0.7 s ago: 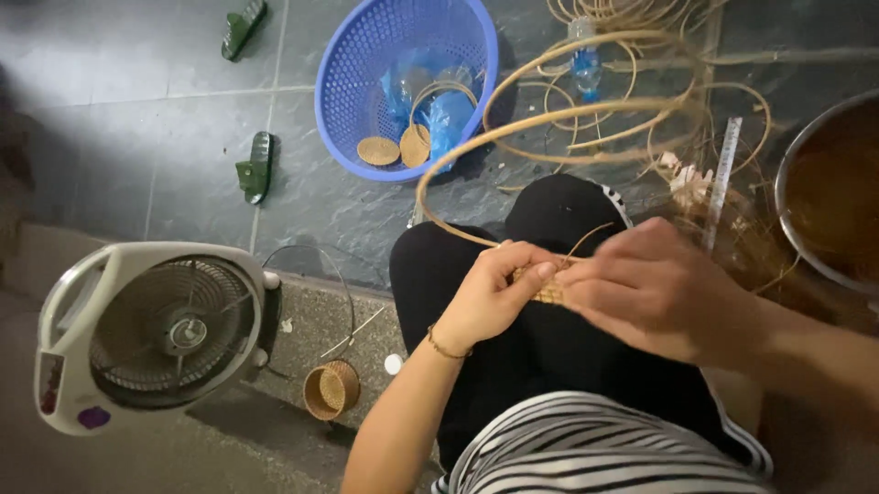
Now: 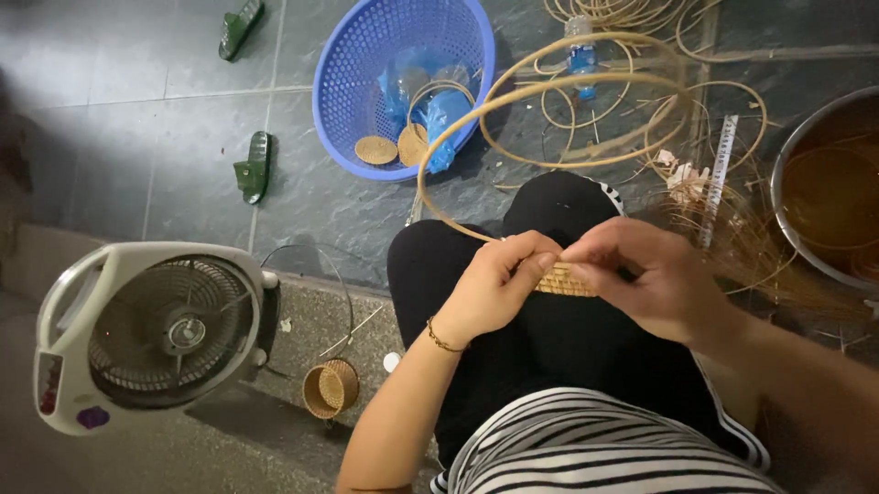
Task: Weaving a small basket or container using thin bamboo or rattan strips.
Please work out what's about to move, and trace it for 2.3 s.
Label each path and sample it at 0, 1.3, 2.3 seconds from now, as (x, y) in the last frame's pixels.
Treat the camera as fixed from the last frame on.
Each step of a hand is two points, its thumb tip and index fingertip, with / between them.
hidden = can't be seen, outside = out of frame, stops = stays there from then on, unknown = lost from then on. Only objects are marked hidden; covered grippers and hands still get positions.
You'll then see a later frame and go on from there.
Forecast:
long coiled rattan cane: (552, 85) (559, 103) (556, 126)
left hand: (550, 258)/(558, 261) (548, 279)/(554, 277) (543, 284)/(557, 283)
right hand: (579, 280)/(567, 263) (577, 268)/(549, 229) (572, 290)/(571, 291)

